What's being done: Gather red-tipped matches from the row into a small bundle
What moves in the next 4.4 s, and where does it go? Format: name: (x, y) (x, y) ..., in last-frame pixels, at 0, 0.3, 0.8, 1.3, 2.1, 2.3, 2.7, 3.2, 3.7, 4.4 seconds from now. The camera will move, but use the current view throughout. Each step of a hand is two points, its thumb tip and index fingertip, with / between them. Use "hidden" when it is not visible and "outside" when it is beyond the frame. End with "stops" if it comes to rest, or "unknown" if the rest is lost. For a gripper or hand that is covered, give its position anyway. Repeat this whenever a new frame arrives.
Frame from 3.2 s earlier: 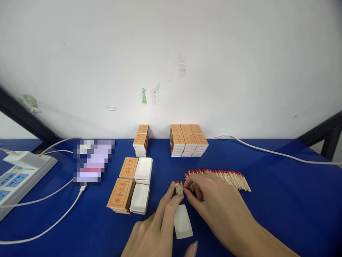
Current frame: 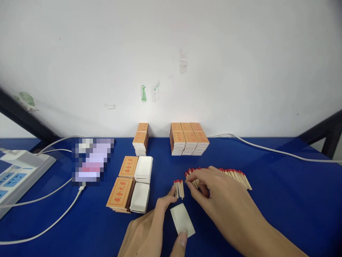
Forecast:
left hand: (184, 204)/(183, 190) (184, 195)/(184, 186) (188, 194)/(187, 185) (190, 198)/(188, 185) (186, 209)/(185, 192) (184, 205)/(184, 191) (184, 200)/(184, 189) (185, 196)/(184, 187) (183, 197)/(181, 187) (182, 206)/(180, 191)
right hand: (190, 182)/(189, 190) (188, 186)/(186, 194) (186, 184)/(180, 184) (186, 183)/(175, 182) (188, 183)/(181, 186) (190, 180)/(184, 183) (189, 195)/(184, 190) (187, 195)/(186, 193) (188, 196)/(185, 192) (197, 179)/(199, 188)

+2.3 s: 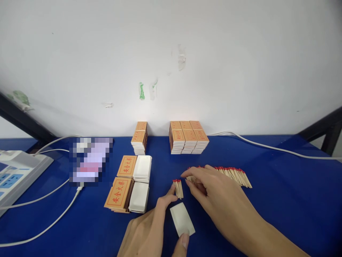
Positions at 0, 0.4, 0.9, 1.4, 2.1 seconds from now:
left hand: (184, 204)/(184, 190) (183, 199)/(183, 188) (185, 195)/(184, 186) (183, 196)/(181, 185) (182, 205)/(180, 190)
right hand: (190, 179)/(184, 182) (189, 194)/(184, 189) (187, 194)/(185, 192) (188, 195)/(185, 191) (197, 178)/(199, 187)

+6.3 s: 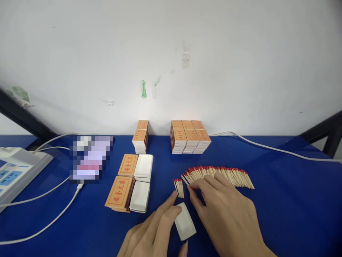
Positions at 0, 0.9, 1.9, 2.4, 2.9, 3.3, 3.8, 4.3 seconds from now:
red-tipped match: hidden hidden (188, 180) (188, 180) (187, 184) (185, 187) (184, 188) (185, 190)
left hand: (173, 239)/(185, 204) (189, 226)/(185, 197) (184, 240)/(186, 201) (176, 244)/(184, 204) (178, 243)/(186, 204) (177, 239)/(187, 206) (179, 240)/(185, 207) (178, 238)/(186, 204)
right hand: (201, 182)/(195, 194) (190, 189)/(191, 202) (199, 181)/(195, 186) (202, 181)/(195, 190) (199, 187)/(198, 198) (193, 188)/(194, 198) (192, 190)/(194, 201) (192, 197)/(191, 198)

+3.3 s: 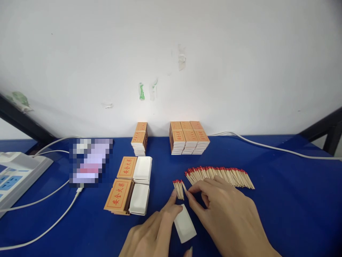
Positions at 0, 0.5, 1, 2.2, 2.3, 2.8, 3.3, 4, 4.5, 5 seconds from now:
left hand: (177, 242)/(186, 207) (180, 243)/(185, 208) (178, 241)/(186, 206) (180, 238)/(185, 206) (179, 240)/(185, 206) (179, 240)/(187, 205) (177, 241)/(185, 206) (176, 244)/(185, 204) (177, 244)/(185, 202) (176, 244)/(185, 201)
right hand: (193, 190)/(194, 199) (192, 191)/(194, 202) (192, 198)/(191, 199) (195, 196)/(188, 198) (195, 197)/(189, 198) (193, 194)/(187, 196) (198, 183)/(193, 184) (197, 183)/(196, 190) (201, 187)/(200, 196) (194, 188)/(199, 198)

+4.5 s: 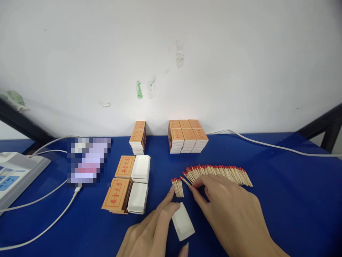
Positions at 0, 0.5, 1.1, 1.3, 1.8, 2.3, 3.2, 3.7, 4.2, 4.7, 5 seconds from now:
right hand: (199, 185)/(198, 194) (193, 187)/(197, 197) (188, 189)/(193, 202) (187, 190)/(192, 204) (184, 186)/(193, 201) (184, 187)/(189, 199) (196, 186)/(194, 192) (185, 185)/(189, 199) (186, 184)/(191, 197) (188, 185)/(191, 195) (196, 178)/(192, 183)

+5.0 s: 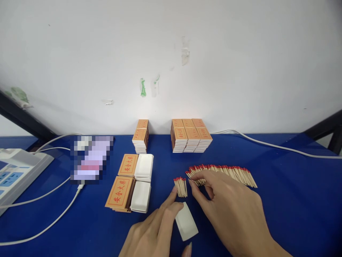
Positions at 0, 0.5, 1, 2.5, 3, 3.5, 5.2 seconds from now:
few red-tipped matches: (190, 177) (189, 178) (189, 179) (189, 185) (188, 187) hidden hidden
right hand: (200, 177)/(195, 183) (200, 179)/(196, 185) (204, 178)/(196, 182) (199, 187)/(199, 197) (195, 186)/(197, 195) (195, 185)/(195, 193) (208, 177)/(201, 184)

